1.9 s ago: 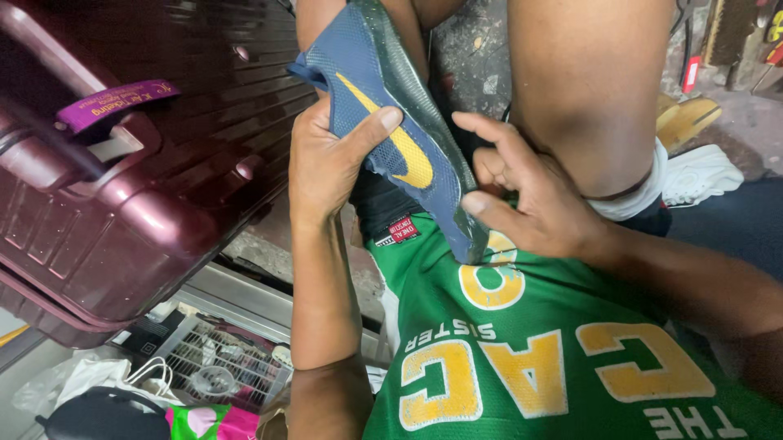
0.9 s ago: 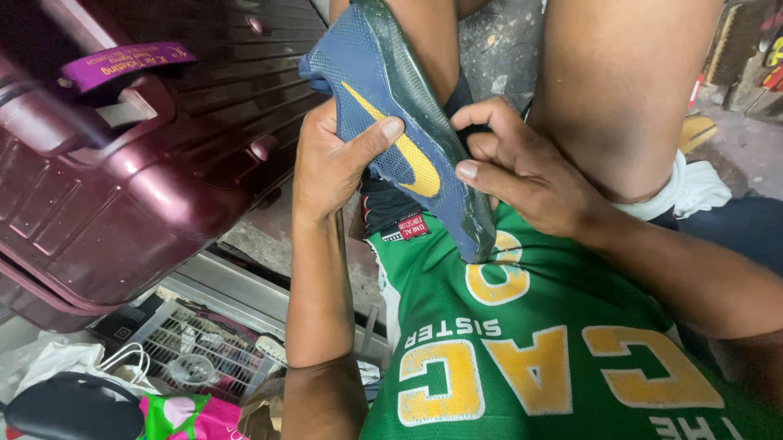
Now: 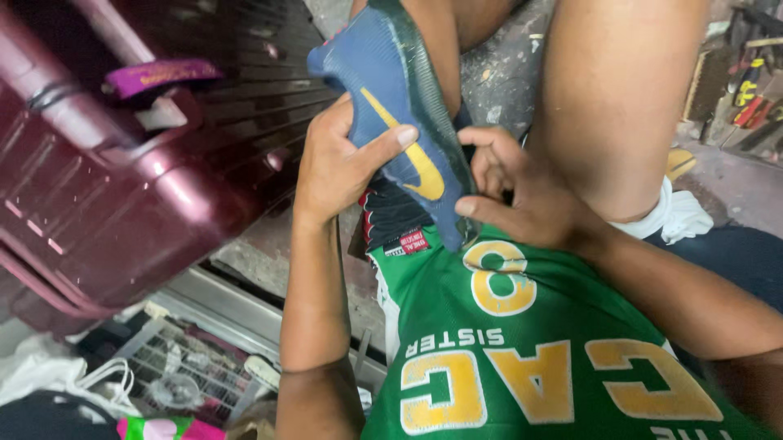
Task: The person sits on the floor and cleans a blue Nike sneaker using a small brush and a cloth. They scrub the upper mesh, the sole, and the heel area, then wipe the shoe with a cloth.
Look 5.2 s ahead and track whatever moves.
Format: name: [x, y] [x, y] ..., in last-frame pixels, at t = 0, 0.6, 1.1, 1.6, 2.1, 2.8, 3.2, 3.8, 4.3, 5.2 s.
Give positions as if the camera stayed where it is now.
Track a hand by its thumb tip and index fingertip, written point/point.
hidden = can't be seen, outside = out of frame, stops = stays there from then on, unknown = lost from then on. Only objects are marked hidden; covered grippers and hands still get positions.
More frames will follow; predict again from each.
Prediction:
blue Nike sneaker with yellow swoosh: [404, 116] [402, 123] [407, 129] [401, 128] [396, 131] [435, 102] [493, 65] [507, 31] [506, 34] [533, 19]
left hand: [415, 127]/[409, 111] [404, 130]/[406, 122] [413, 141]/[412, 129] [402, 142]/[406, 127] [376, 111]/[393, 98] [438, 145]/[445, 117] [515, 88]/[522, 63] [534, 61]/[534, 26] [529, 60]/[531, 26] [568, 79]/[561, 35]
right hand: [463, 196]/[462, 137] [448, 159]/[460, 121] [440, 142]/[454, 121] [432, 135]/[443, 118] [425, 113]/[442, 117] [486, 83]/outside [562, 78]/outside outside [607, 2]/outside outside

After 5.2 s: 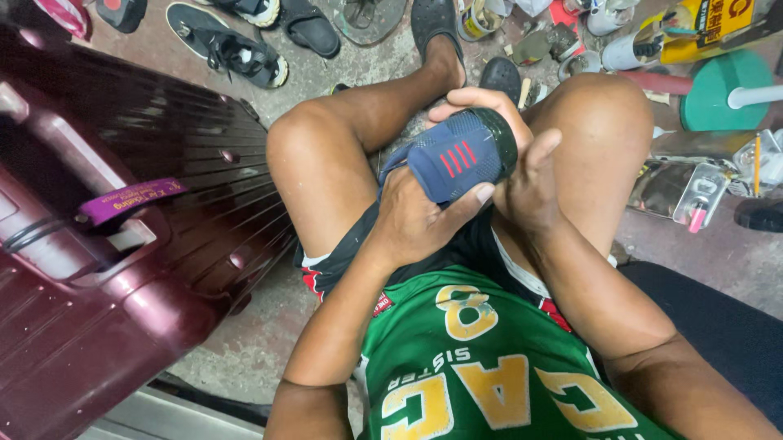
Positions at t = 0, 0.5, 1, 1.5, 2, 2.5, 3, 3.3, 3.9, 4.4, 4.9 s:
blue Nike sneaker with yellow swoosh: [455, 155] [449, 155] [431, 169] [423, 173] [430, 166] [418, 162] [445, 161] [445, 167] [431, 161] [429, 152] [394, 144]
left hand: [487, 194]/[477, 162] [470, 181]/[468, 149] [431, 175]/[438, 141] [429, 177]/[432, 137] [442, 177]/[445, 143] [406, 143]/[417, 112] [473, 195]/[466, 165] [472, 205]/[466, 176] [454, 187]/[455, 179] [459, 206]/[460, 182] [464, 220]/[446, 194]
right hand: [540, 140]/[455, 102] [507, 163]/[459, 87] [450, 194]/[448, 93] [457, 194]/[446, 93] [473, 179]/[458, 92] [436, 207]/[464, 90] [519, 171]/[454, 100] [514, 199]/[462, 96] [513, 163]/[451, 102] [511, 187]/[458, 112] [483, 152]/[430, 122]

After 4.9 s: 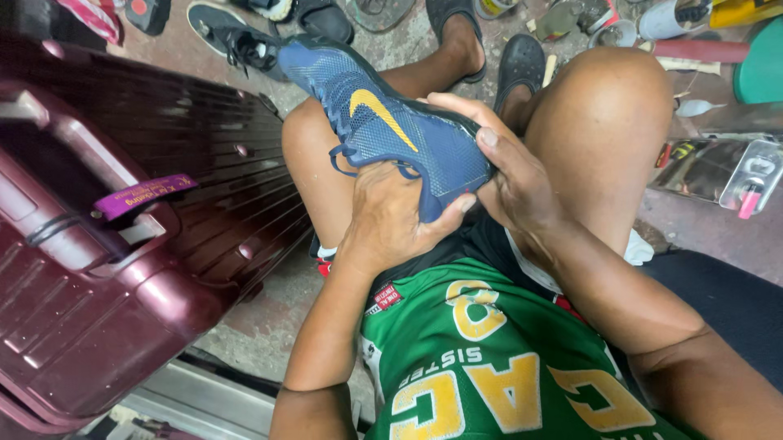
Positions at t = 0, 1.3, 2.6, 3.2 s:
blue Nike sneaker with yellow swoosh: [394, 125] [422, 135] [447, 130] [440, 136]
left hand: [468, 201]/[449, 175] [449, 168]/[445, 151] [460, 119]/[471, 107] [445, 110]/[458, 96]
right hand: [482, 129]/[431, 101] [523, 120]/[446, 74] [502, 104]/[466, 65] [491, 108]/[461, 68]

